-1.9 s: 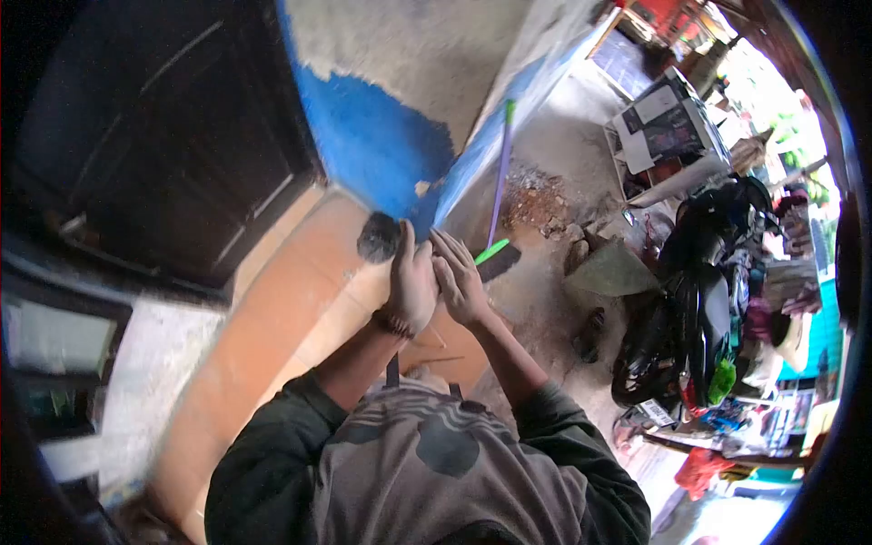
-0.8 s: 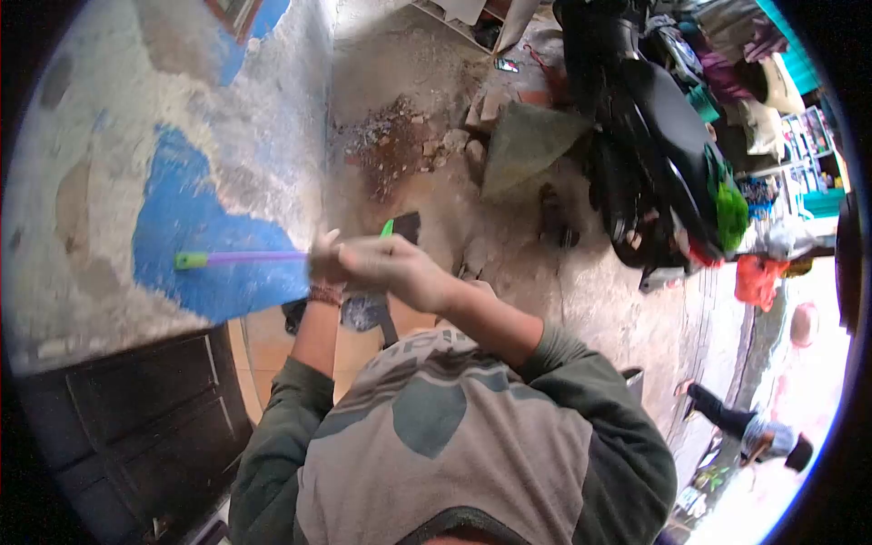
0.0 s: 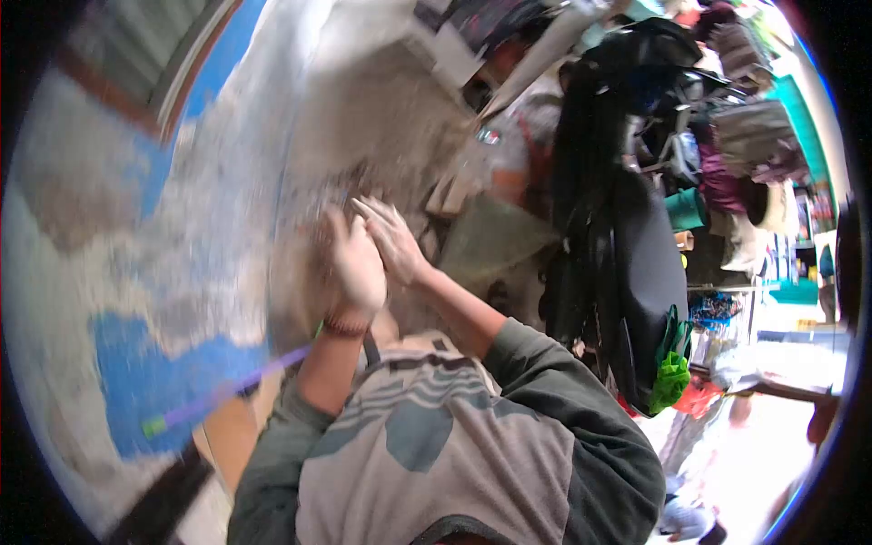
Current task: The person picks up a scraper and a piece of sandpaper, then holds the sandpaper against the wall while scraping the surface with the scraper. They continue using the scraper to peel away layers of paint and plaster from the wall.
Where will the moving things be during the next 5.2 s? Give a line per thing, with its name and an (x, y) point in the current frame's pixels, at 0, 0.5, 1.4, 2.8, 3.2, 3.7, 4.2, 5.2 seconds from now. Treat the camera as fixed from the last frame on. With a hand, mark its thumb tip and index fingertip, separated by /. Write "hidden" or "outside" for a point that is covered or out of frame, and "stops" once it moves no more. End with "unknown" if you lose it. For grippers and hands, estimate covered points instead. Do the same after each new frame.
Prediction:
metal paint scraper: hidden hidden hidden outside outside (98, 79) hidden hidden
left hand: (329, 209)/(371, 193) (323, 100)/(320, 110) (360, 11)/(354, 6) outside (179, 6)/(162, 15) unknown
right hand: (370, 222)/(368, 193) (393, 61)/(394, 47) outside outside outside (110, 83)/(109, 82) unknown

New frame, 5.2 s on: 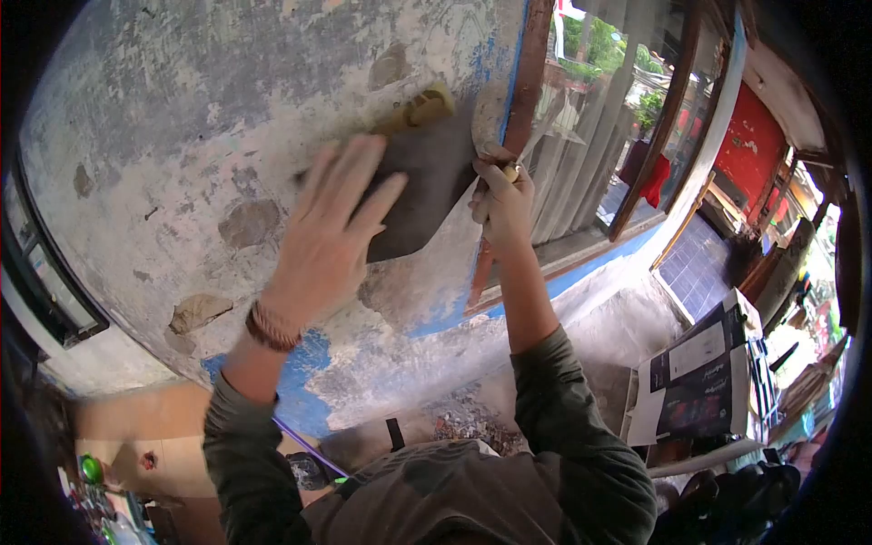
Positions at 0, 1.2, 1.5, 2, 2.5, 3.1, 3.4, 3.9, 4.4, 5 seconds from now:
metal paint scraper: (501, 163) (460, 192) (449, 203) (440, 214) (469, 175) (433, 221) (443, 210) (466, 185) (466, 173) (426, 225)
dark sandpaper sheet: (406, 184) (403, 166) (403, 162) (407, 161) (412, 159) (403, 161) (400, 161) stops
left hand: (373, 217)/(376, 170) (372, 176)/(441, 110) (372, 177)/(442, 107) unknown
right hand: (482, 164)/(486, 152) (475, 227)/(470, 197) (479, 235)/(471, 217) (480, 234)/(463, 213) (492, 217)/(481, 185) (477, 235)/(459, 212) (480, 233)/(465, 205) (483, 227)/(465, 207) (489, 218)/(468, 186) (466, 242)/(444, 213)

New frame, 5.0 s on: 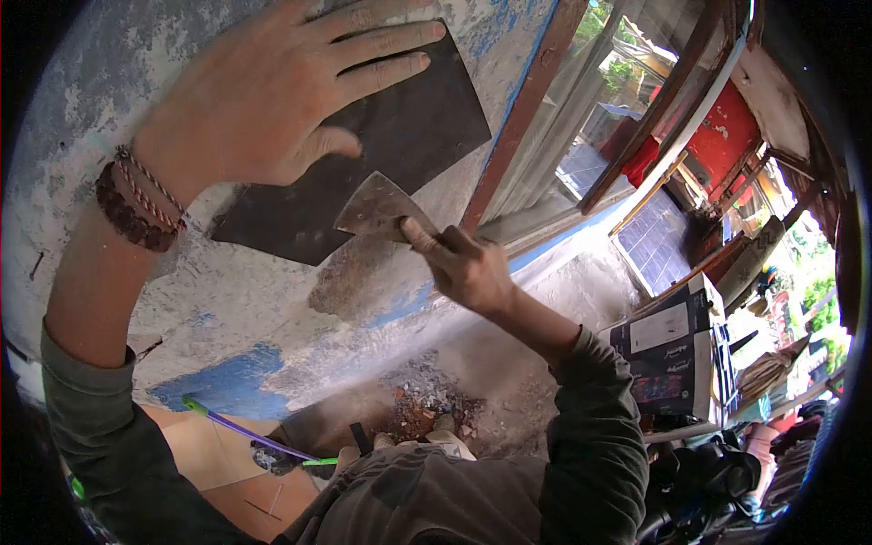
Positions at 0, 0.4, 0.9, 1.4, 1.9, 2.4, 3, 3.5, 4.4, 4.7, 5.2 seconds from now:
metal paint scraper: (394, 218) (403, 182) (379, 202) (430, 215) (453, 175) (412, 190) (438, 180) (450, 169) (446, 176) (428, 186) (404, 211)
dark sandpaper sheet: (361, 150) (354, 150) (348, 148) (331, 167) (335, 168) (333, 167) (340, 162) (345, 165) (365, 152) (361, 153) (355, 160)
left hand: (370, 136)/(427, 53) (367, 124)/(410, 62) (385, 90)/(416, 51) (379, 104)/(410, 61) (378, 100)/(412, 59) (378, 96)/(414, 57) (363, 86)/(402, 59) (385, 96)/(415, 56) (377, 106)/(416, 61) (375, 109)/(416, 62) (370, 113)/(407, 73)
right hand: (445, 238)/(421, 204) (428, 236)/(403, 201) (423, 240)/(399, 205) (410, 255)/(415, 231) (407, 225)/(411, 237) (408, 227)/(412, 227) (444, 214)/(442, 230) (439, 212)/(435, 219) (452, 208)/(445, 218) (443, 215)/(444, 232) (436, 222)/(438, 233)

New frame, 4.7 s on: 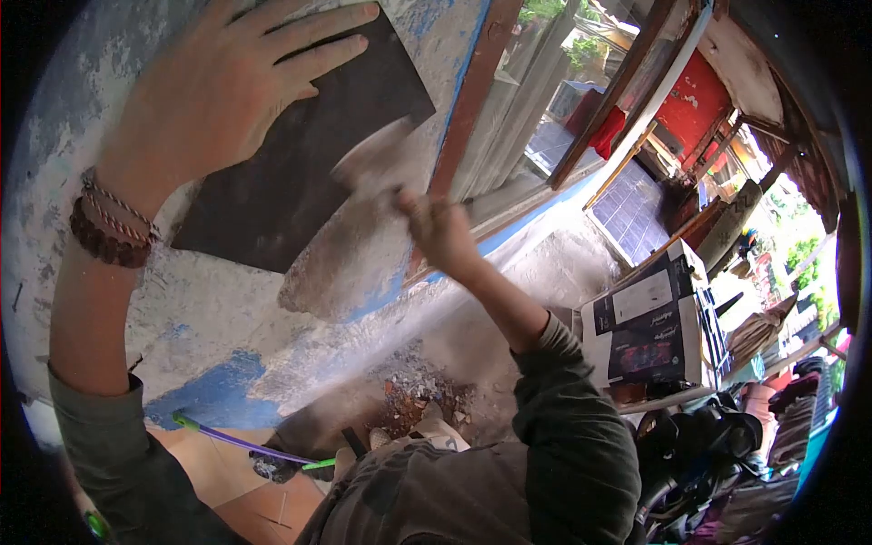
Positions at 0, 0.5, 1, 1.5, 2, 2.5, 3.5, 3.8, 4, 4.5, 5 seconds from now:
metal paint scraper: (386, 172) (363, 200) (365, 201) (353, 207) (410, 155) (417, 256) (358, 206) (430, 136) (358, 192) (341, 186) (347, 176)
dark sandpaper sheet: (305, 143) (300, 151) (297, 155) (311, 153) (308, 156) (303, 153) (302, 150) (300, 154) (298, 153) (293, 151) (287, 154)
right hand: (402, 200)/(406, 217) (396, 207)/(401, 219) (399, 196)/(405, 204) (390, 200)/(398, 215) (409, 185)/(414, 208) (422, 266)/(407, 267) (384, 200)/(396, 200) (408, 179)/(411, 186) (381, 202)/(393, 204) (357, 199)/(376, 208) (352, 209)/(362, 210)

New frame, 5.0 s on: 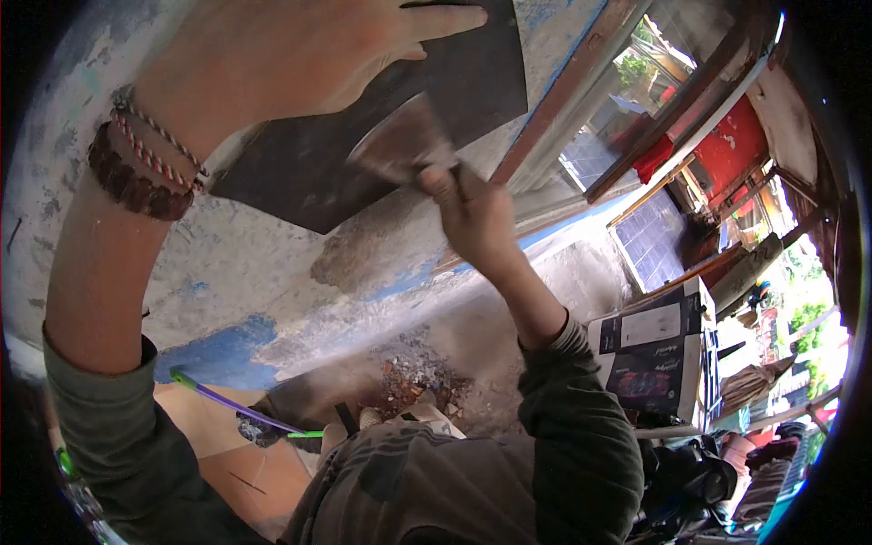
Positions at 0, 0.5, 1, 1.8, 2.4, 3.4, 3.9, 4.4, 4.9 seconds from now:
metal paint scraper: (416, 154) (404, 162) (393, 169) (387, 195) (449, 134) (452, 166) (629, 345) (704, 391) (585, 331)
dark sandpaper sheet: (375, 117) (383, 114) (384, 111) (378, 109) (375, 110) (362, 115) (698, 363) (732, 371) (729, 344)
left hand: (437, 41)/(469, 14) (434, 46)/(476, 14) (421, 74)/(482, 19) (416, 49)/(498, 18) (417, 42)/(493, 17) (423, 43)/(506, 20) (486, 306)/(470, 313) (555, 321)/(556, 319) (601, 328)/(588, 298)
right hand: (416, 189)/(423, 193) (401, 203)/(424, 201) (414, 192)/(426, 183) (423, 184)/(437, 190) (431, 185)/(438, 191) (420, 175)/(416, 179) (628, 347)/(628, 336) (712, 390)/(708, 389) (579, 339)/(577, 340)

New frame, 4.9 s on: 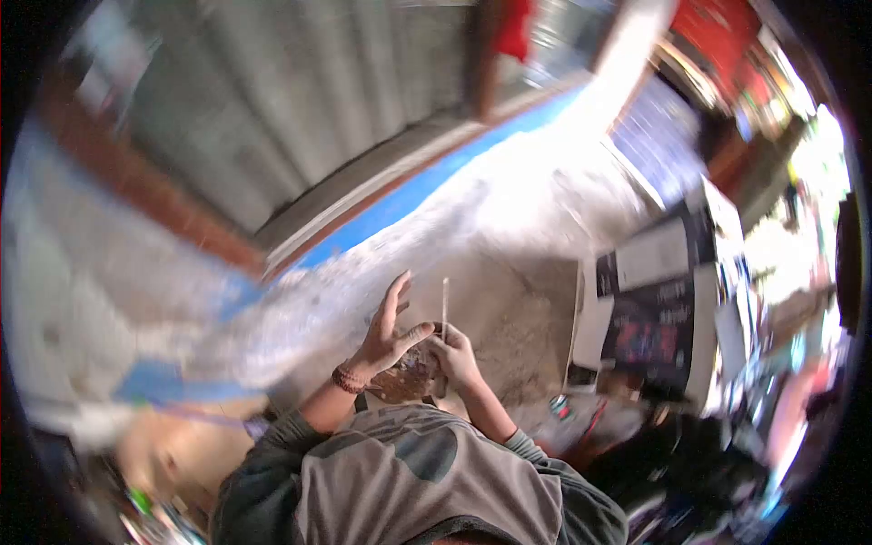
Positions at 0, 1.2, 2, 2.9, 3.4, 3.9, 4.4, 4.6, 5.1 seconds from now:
metal paint scraper: (444, 316) (212, 461) (202, 528) (110, 453) (87, 398) (97, 385) (104, 378) (107, 382) (95, 362)
left hand: (427, 322)/(407, 278) (210, 474)/(191, 442) (193, 520)/(202, 519) (110, 456)/(112, 454) (89, 400)/(94, 402) (96, 385)/(99, 389) (100, 388)/(105, 376) (104, 394)/(110, 381) (92, 380)/(98, 363)
right hand: (430, 331)/(432, 331) (230, 481)/(237, 480) (204, 541)/(208, 536) (119, 469)/(119, 461) (89, 414)/(92, 406) (94, 401)/(101, 397) (104, 399)/(112, 391) (107, 403)/(113, 394) (97, 385)/(102, 378)

